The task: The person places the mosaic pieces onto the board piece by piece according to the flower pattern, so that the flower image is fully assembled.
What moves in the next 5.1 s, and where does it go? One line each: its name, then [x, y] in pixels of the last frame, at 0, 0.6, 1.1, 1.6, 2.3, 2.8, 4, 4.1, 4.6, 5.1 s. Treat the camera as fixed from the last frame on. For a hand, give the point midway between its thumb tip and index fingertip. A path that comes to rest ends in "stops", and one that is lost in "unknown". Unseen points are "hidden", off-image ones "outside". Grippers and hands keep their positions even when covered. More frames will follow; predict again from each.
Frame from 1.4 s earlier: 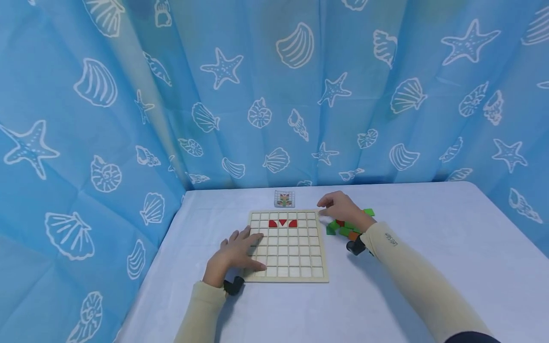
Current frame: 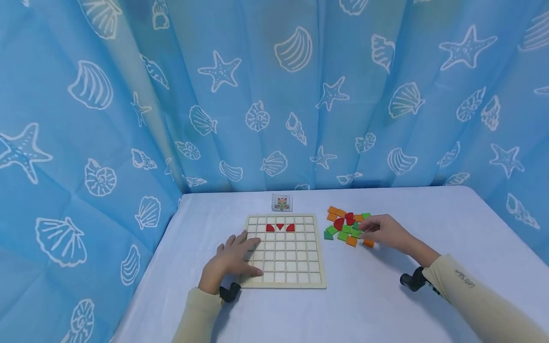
orange square tile: [369, 243] [368, 241] [369, 242] [369, 242] [368, 241] [374, 229] [329, 201] [325, 201] [304, 202] [286, 211]
right hand: [358, 230] [366, 236] [366, 238] [366, 240] [366, 239] [370, 226] [329, 199] [325, 198] [306, 199] [289, 209]

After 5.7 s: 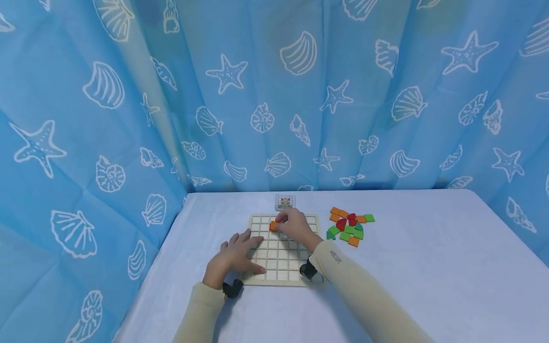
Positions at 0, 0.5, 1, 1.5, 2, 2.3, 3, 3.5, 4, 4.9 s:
right hand: [279, 223] [278, 228] [278, 231] [277, 236] [277, 234] [277, 232] [284, 232] [293, 228] [309, 224] [334, 218]

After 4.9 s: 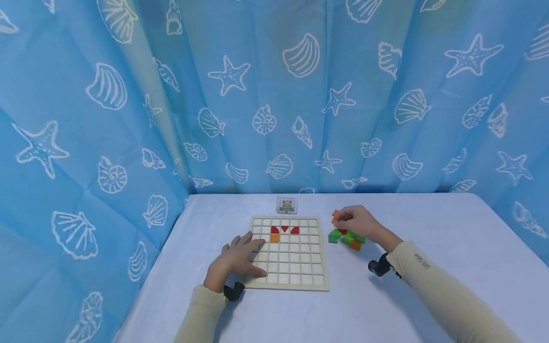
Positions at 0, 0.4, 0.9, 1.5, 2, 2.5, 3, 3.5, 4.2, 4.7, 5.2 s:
right hand: [336, 221] [335, 218] [336, 214] [336, 210] [333, 204] [334, 210] [336, 211] [336, 211] [336, 207] [339, 202] [330, 207]

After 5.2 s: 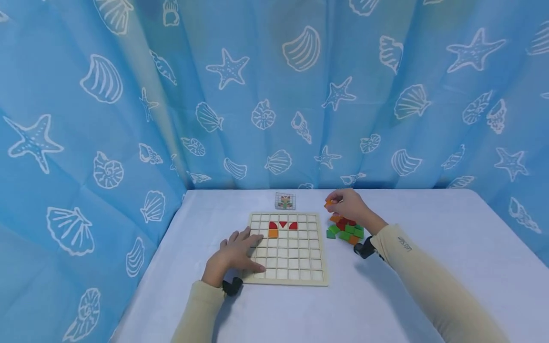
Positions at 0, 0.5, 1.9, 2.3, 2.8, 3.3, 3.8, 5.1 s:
orange square tile: [329, 205] [322, 206] [301, 212] [297, 215] [290, 219] [285, 223] [283, 227] [283, 232]
right hand: [329, 203] [322, 204] [304, 208] [299, 211] [293, 215] [289, 220] [285, 224] [287, 228]

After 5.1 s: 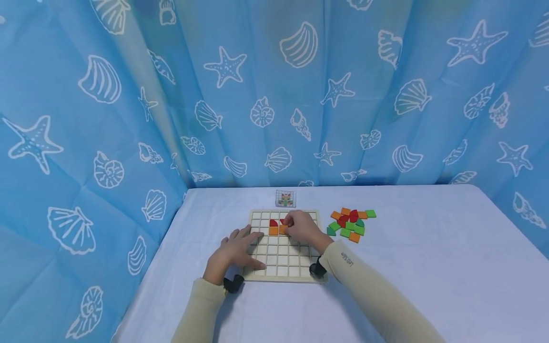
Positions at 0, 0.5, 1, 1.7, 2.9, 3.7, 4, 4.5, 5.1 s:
right hand: [287, 226] [287, 229] [286, 224] [301, 210] [332, 198] [343, 204] stops

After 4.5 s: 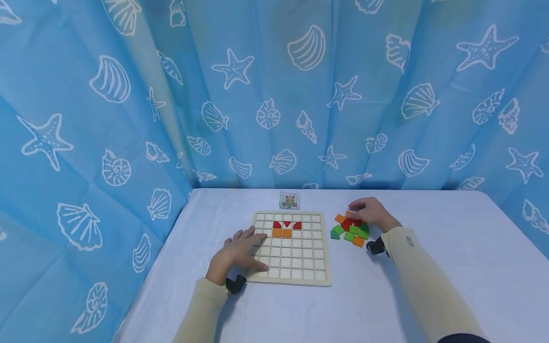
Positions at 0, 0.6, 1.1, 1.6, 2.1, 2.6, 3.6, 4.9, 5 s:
orange square tile: [350, 214] [350, 214] [350, 214] [350, 213] [351, 213] [351, 213] [349, 211] [327, 212] [323, 214]
right hand: [349, 210] [349, 209] [349, 209] [349, 209] [349, 209] [349, 209] [348, 208] [327, 209] [324, 210]

